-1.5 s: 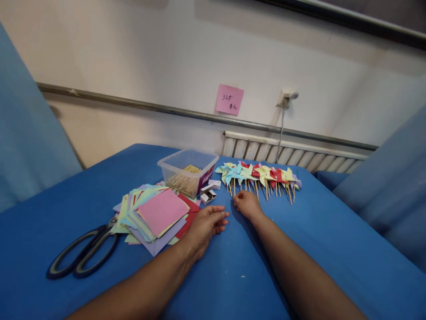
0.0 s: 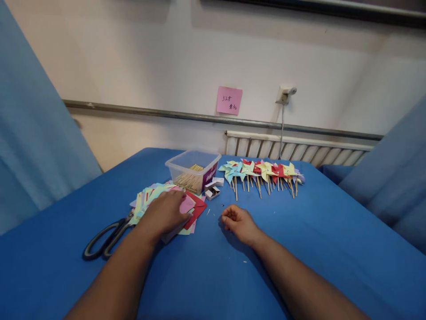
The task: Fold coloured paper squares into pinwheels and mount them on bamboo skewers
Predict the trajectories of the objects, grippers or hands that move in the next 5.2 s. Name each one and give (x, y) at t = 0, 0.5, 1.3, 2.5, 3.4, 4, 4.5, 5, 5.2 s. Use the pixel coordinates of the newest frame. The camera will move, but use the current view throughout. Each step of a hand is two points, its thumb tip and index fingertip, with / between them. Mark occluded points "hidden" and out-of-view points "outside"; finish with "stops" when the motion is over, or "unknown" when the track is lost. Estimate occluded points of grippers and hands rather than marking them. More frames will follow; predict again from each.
pink paper square for a pinwheel: (186, 204) (184, 201) hidden (227, 206) (228, 208) (216, 202) (216, 201) (217, 204) (219, 204)
right hand: (221, 219)/(223, 218) (220, 226)/(218, 225) (220, 227)/(218, 226) (232, 199)/(231, 203) (231, 202)/(233, 203) (236, 199)/(238, 191) (218, 224)/(218, 196) (222, 221)/(224, 192) (228, 217)/(221, 203)

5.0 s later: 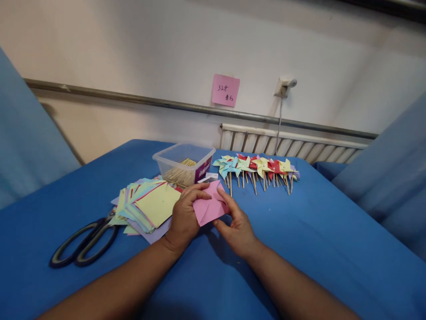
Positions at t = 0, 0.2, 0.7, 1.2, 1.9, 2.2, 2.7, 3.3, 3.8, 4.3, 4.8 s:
pink paper square for a pinwheel: (210, 204) (212, 204) (222, 197) (210, 204) (207, 204) (210, 203) (213, 201) (214, 203) (212, 203) (221, 217) (220, 217)
left hand: (214, 206)/(211, 199) (215, 206)/(212, 200) (203, 189)/(219, 191) (213, 197)/(213, 192) (212, 197)/(215, 196) (213, 198)/(216, 197) (218, 203)/(220, 198) (221, 209)/(222, 200) (220, 208)/(219, 203) (221, 218)/(221, 210) (223, 217)/(221, 207)
right hand: (215, 222)/(218, 190) (221, 217)/(214, 203) (228, 209)/(224, 199) (220, 218)/(213, 203) (218, 214)/(219, 218) (218, 214)/(220, 218) (220, 208)/(225, 215) (219, 211)/(225, 217) (217, 211)/(224, 214) (224, 210)/(229, 193) (220, 213)/(222, 207)

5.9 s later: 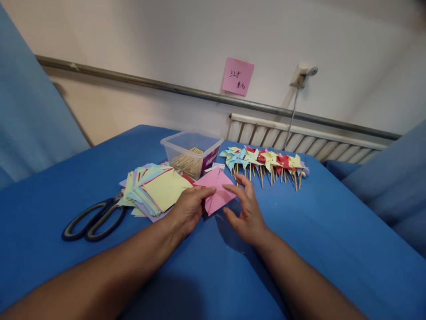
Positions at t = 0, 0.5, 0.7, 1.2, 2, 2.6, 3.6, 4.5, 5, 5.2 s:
pink paper square for a pinwheel: (216, 190) (217, 193) (218, 194) (219, 195) (219, 195) (227, 204) (229, 198) (219, 190) (221, 194) (222, 193)
left hand: (218, 190)/(216, 192) (223, 195)/(216, 200) (224, 198)/(217, 202) (226, 197)/(218, 203) (227, 197)/(216, 204) (230, 206)/(224, 210) (230, 199)/(232, 196) (218, 190)/(219, 185) (220, 193)/(221, 188) (221, 195)/(219, 195)
right hand: (226, 209)/(225, 187) (224, 204)/(224, 207) (229, 200)/(230, 206) (228, 200)/(230, 207) (227, 200)/(228, 207) (229, 201)/(230, 194) (232, 195)/(233, 188) (231, 203)/(230, 185) (226, 207)/(224, 202) (226, 201)/(227, 204)

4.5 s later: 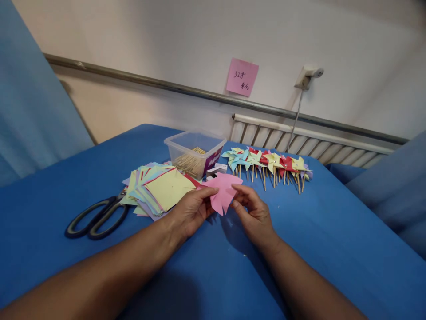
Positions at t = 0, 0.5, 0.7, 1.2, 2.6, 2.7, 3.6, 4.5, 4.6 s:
pink paper square for a pinwheel: (222, 191) (224, 195) (225, 194) (227, 196) (228, 197) (228, 198) (228, 220) (230, 201) (230, 200)
left hand: (221, 191)/(222, 186) (223, 194)/(223, 189) (224, 196)/(222, 196) (229, 199)/(228, 202) (231, 201)/(227, 204) (231, 202)/(227, 204) (227, 219)/(225, 217) (233, 201)/(235, 200) (231, 200)/(233, 200)
right hand: (234, 205)/(233, 186) (229, 209)/(226, 203) (229, 202)/(230, 206) (228, 201)/(235, 208) (228, 202)/(235, 209) (227, 202)/(235, 209) (228, 213)/(229, 200) (234, 196)/(239, 194) (235, 196)/(238, 193)

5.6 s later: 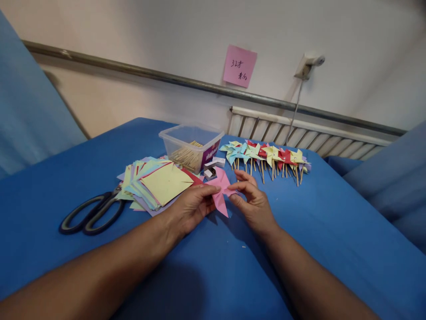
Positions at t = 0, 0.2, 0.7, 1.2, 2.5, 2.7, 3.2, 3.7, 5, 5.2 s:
pink paper square for a pinwheel: (221, 189) (221, 188) (220, 186) (219, 186) (225, 192) (225, 193) (225, 193) (224, 192) (228, 198) (225, 202)
left hand: (222, 189)/(221, 184) (220, 187)/(221, 181) (218, 184)/(219, 180) (219, 185)/(223, 180) (227, 192)/(227, 192) (226, 193)/(228, 193) (227, 193)/(229, 193) (228, 195)/(228, 195) (227, 198)/(225, 200) (227, 204)/(222, 203)
right hand: (230, 197)/(229, 190) (233, 195)/(229, 188) (234, 197)/(228, 182) (228, 203)/(224, 192) (232, 195)/(234, 201) (231, 196)/(233, 202) (231, 195)/(232, 201) (230, 196)/(232, 202) (228, 198)/(234, 191) (225, 202)/(230, 195)

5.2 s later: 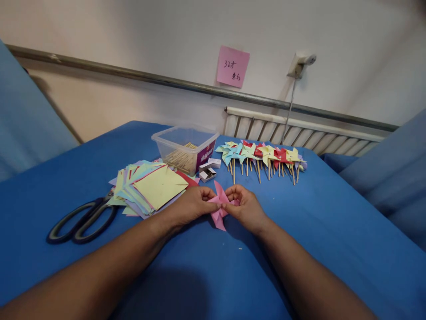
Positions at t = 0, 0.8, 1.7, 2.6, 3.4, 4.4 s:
pink paper square for a pinwheel: (220, 204) (201, 178) (201, 178) (206, 181) (211, 184) (214, 186)
left hand: (223, 206)/(217, 206) (203, 179)/(195, 179) (203, 180)/(197, 182) (206, 182)/(200, 185) (210, 184)/(204, 188) (219, 191)/(208, 194)
right hand: (220, 205)/(226, 197) (216, 187)/(212, 186) (213, 174)/(213, 176) (218, 191)/(217, 192) (230, 184)/(229, 185) (223, 194)/(219, 196)

